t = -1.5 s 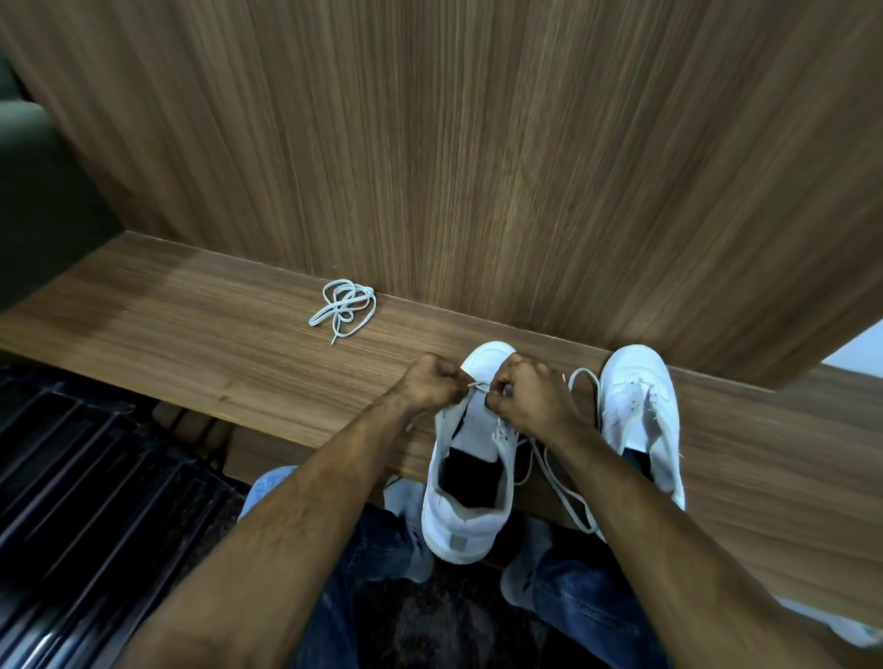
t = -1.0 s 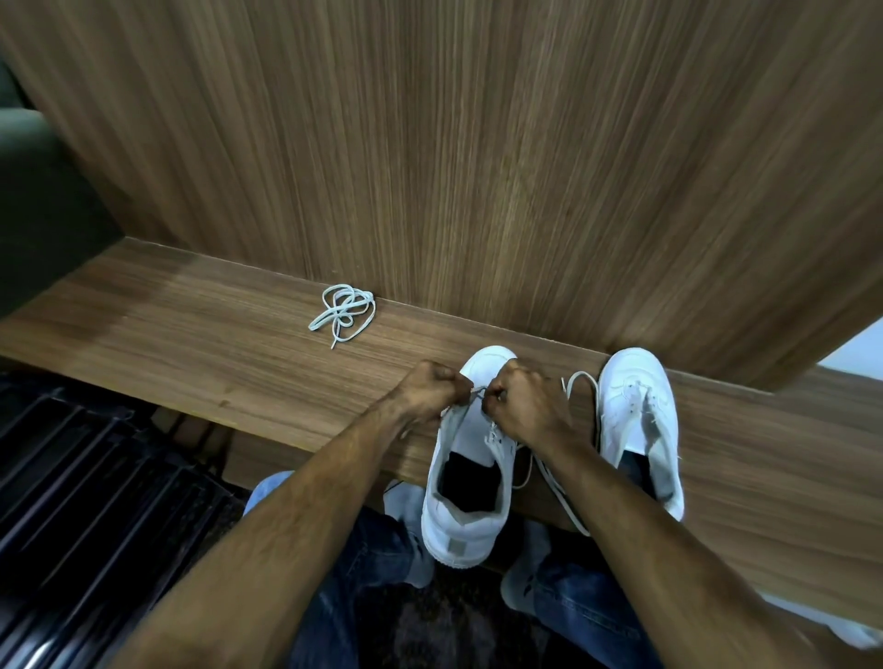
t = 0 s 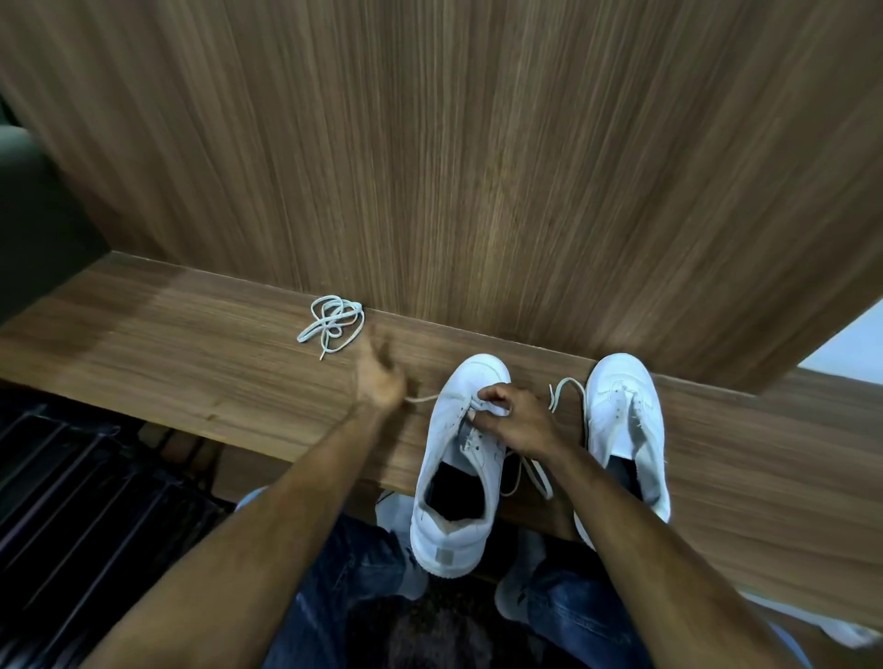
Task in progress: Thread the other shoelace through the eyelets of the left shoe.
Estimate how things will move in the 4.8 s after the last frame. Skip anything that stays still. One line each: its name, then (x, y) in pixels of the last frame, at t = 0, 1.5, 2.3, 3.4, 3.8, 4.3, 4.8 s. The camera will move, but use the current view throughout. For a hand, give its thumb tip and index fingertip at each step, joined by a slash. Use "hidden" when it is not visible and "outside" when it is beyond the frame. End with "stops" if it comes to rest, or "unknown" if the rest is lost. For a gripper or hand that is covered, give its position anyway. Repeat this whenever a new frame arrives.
white shoelace: (524, 452) (431, 324) (399, 373) (547, 330) (517, 333) (502, 383) (483, 392)
left hand: (393, 368)/(384, 336) (388, 276)/(400, 272) (449, 396)/(441, 403) (553, 355)/(558, 371) (459, 356)/(461, 373) (455, 384)/(456, 395) (482, 403)/(485, 413)
right hand: (468, 411)/(475, 392) (475, 420)/(477, 392) (505, 416)/(505, 397) (559, 259)/(554, 236) (571, 347)/(574, 305) (559, 395)/(541, 391) (493, 408)/(471, 402)

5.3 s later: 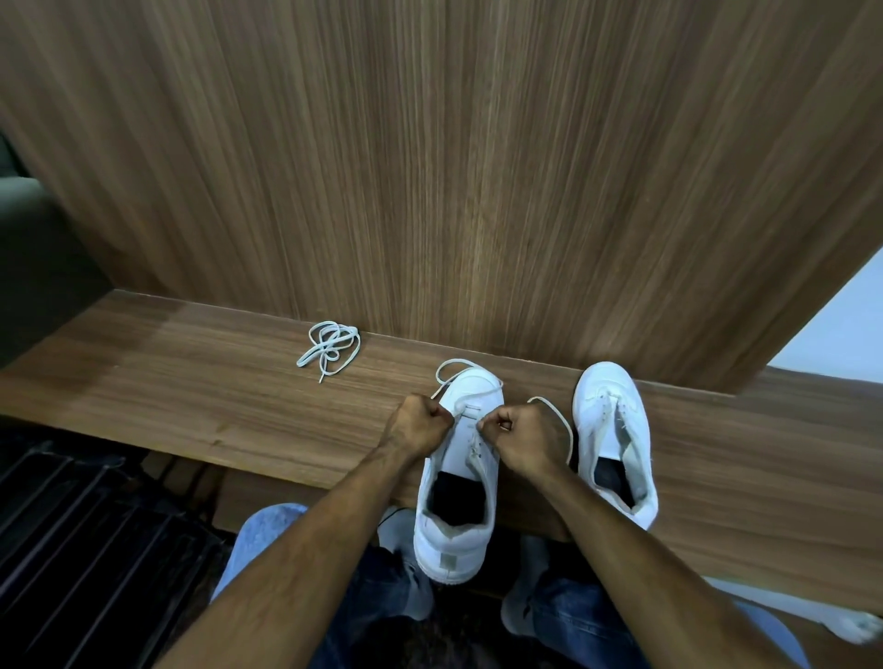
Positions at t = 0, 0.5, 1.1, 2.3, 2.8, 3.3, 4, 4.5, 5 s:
white shoelace: (476, 411) (462, 414) (443, 386) (419, 378) (437, 390) (452, 396) (466, 390) (486, 360) (508, 383)
left hand: (440, 419)/(436, 435) (439, 421)/(448, 429) (393, 334)/(410, 335) (399, 346)/(408, 350) (420, 378)/(424, 388) (468, 405)/(451, 402) (515, 339)/(513, 342) (453, 324)/(444, 331) (482, 384)/(487, 393)
right hand: (481, 422)/(479, 432) (466, 419)/(462, 422) (452, 455)/(471, 415) (453, 455)/(471, 436) (454, 457)/(472, 438) (453, 458)/(471, 440) (500, 373)/(497, 349) (552, 358)/(558, 382) (592, 332)/(586, 353)

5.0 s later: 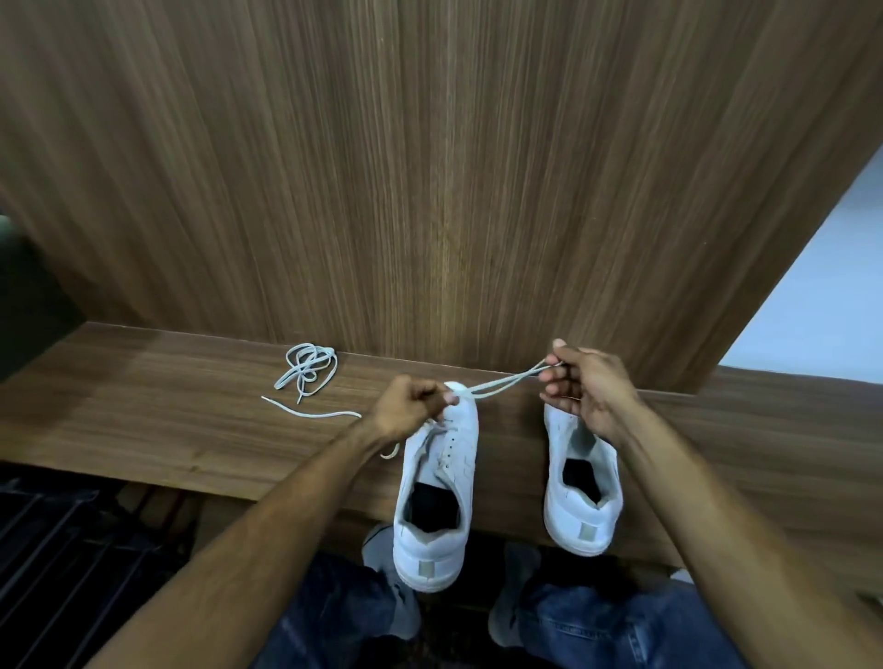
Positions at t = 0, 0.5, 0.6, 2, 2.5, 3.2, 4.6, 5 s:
white shoelace: (476, 392) (432, 415) (429, 416) (411, 412) (441, 427) (391, 427) (480, 417) (448, 427)
left hand: (452, 394)/(457, 403) (378, 360)/(378, 364) (409, 368)/(411, 382) (429, 379)/(434, 380) (445, 433)/(448, 439) (457, 430)/(459, 435) (428, 429)/(422, 446) (430, 431)/(423, 448)
right hand: (551, 340)/(545, 359) (529, 360)/(522, 378) (513, 361)/(506, 379) (434, 471)/(453, 441) (475, 451)/(463, 448) (477, 438)/(462, 442) (570, 343)/(559, 338) (478, 435)/(473, 417)

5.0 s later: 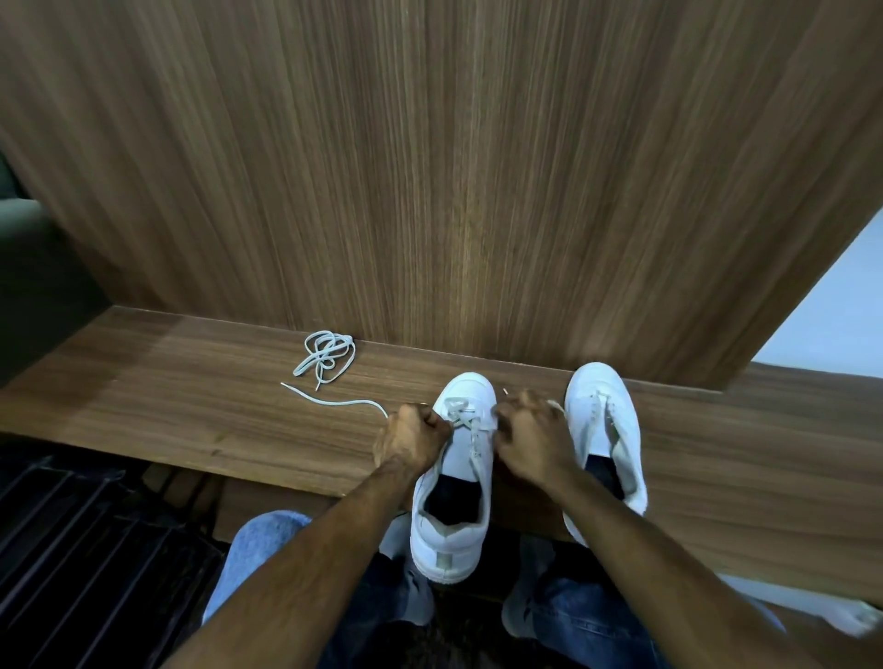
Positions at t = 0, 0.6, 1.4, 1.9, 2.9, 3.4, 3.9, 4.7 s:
white shoelace: (466, 418) (504, 408) (467, 421) (467, 424) (497, 391) (463, 412) (489, 394) (467, 416)
left hand: (448, 422)/(441, 439) (447, 417)/(440, 441) (447, 421)/(449, 421) (421, 415)/(424, 403) (465, 399)/(470, 412) (469, 410)/(470, 423) (433, 405)/(430, 418) (471, 415)/(472, 421)
right hand: (497, 428)/(492, 409) (564, 390)/(563, 371) (486, 424)/(487, 426) (516, 434)/(518, 433) (557, 376)/(557, 362) (475, 416)/(472, 410) (581, 389)/(574, 380) (483, 424)/(467, 409)

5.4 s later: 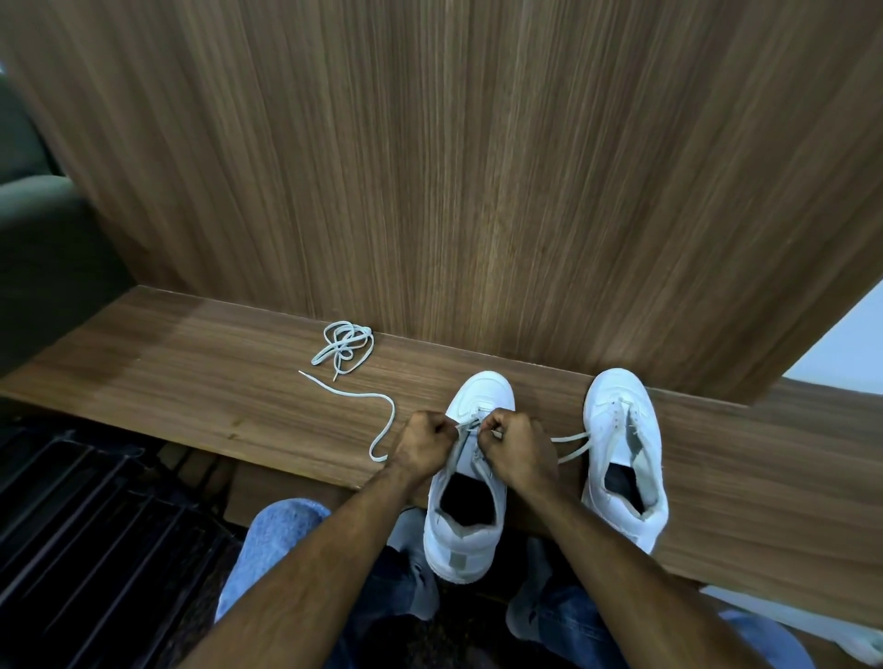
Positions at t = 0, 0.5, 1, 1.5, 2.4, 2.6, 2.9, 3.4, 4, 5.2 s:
white shoelace: (469, 426) (467, 431) (465, 431) (442, 401) (434, 358) (451, 428) (454, 426) (421, 408) (452, 430) (432, 442)
left hand: (452, 428)/(451, 444) (452, 432)/(457, 445) (444, 420)/(448, 428) (395, 358)/(391, 347) (394, 306)/(396, 291) (453, 419)/(456, 412) (451, 394)/(448, 401) (406, 335)/(406, 335) (449, 408)/(455, 413) (474, 393)/(472, 400)
right hand: (487, 431)/(482, 433) (481, 427)/(478, 430) (470, 440)/(476, 429) (474, 446)/(482, 445) (484, 462)/(483, 457) (483, 463)/(481, 454) (485, 464)/(482, 459) (488, 464)/(484, 458) (483, 469)/(482, 463) (514, 399)/(505, 414)

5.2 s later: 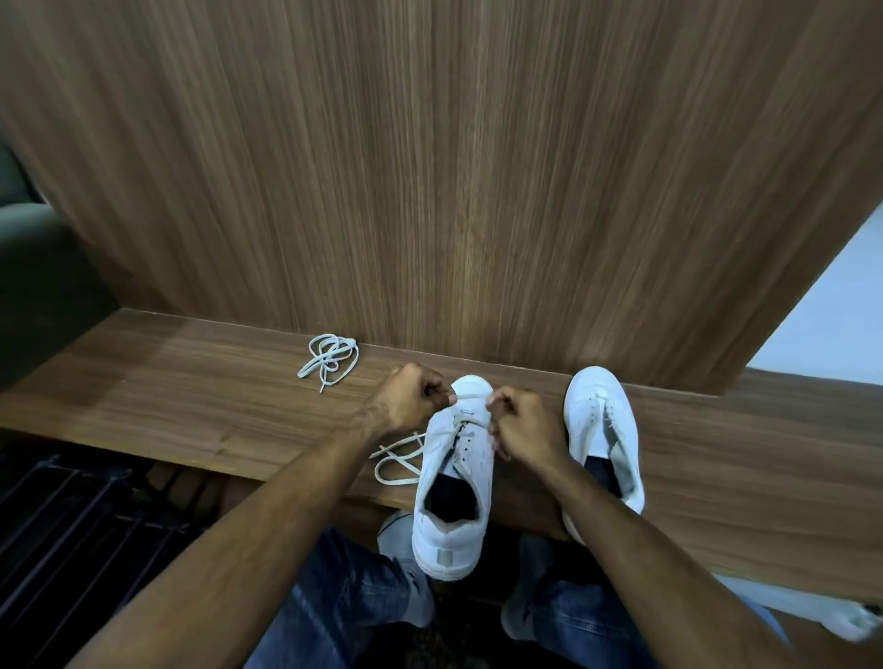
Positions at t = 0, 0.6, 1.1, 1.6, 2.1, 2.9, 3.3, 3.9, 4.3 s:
white shoelace: (417, 444) (456, 361) (438, 412) (460, 424) (474, 428) stops
left hand: (455, 395)/(454, 402) (365, 329)/(371, 330) (431, 340)/(427, 332) (463, 401)/(464, 408) (464, 435)/(466, 435) (468, 434)/(470, 434) stops
right hand: (493, 399)/(485, 413) (528, 393)/(514, 399) (468, 444)/(477, 430) (478, 446)/(469, 442) (502, 459)/(474, 444) stops

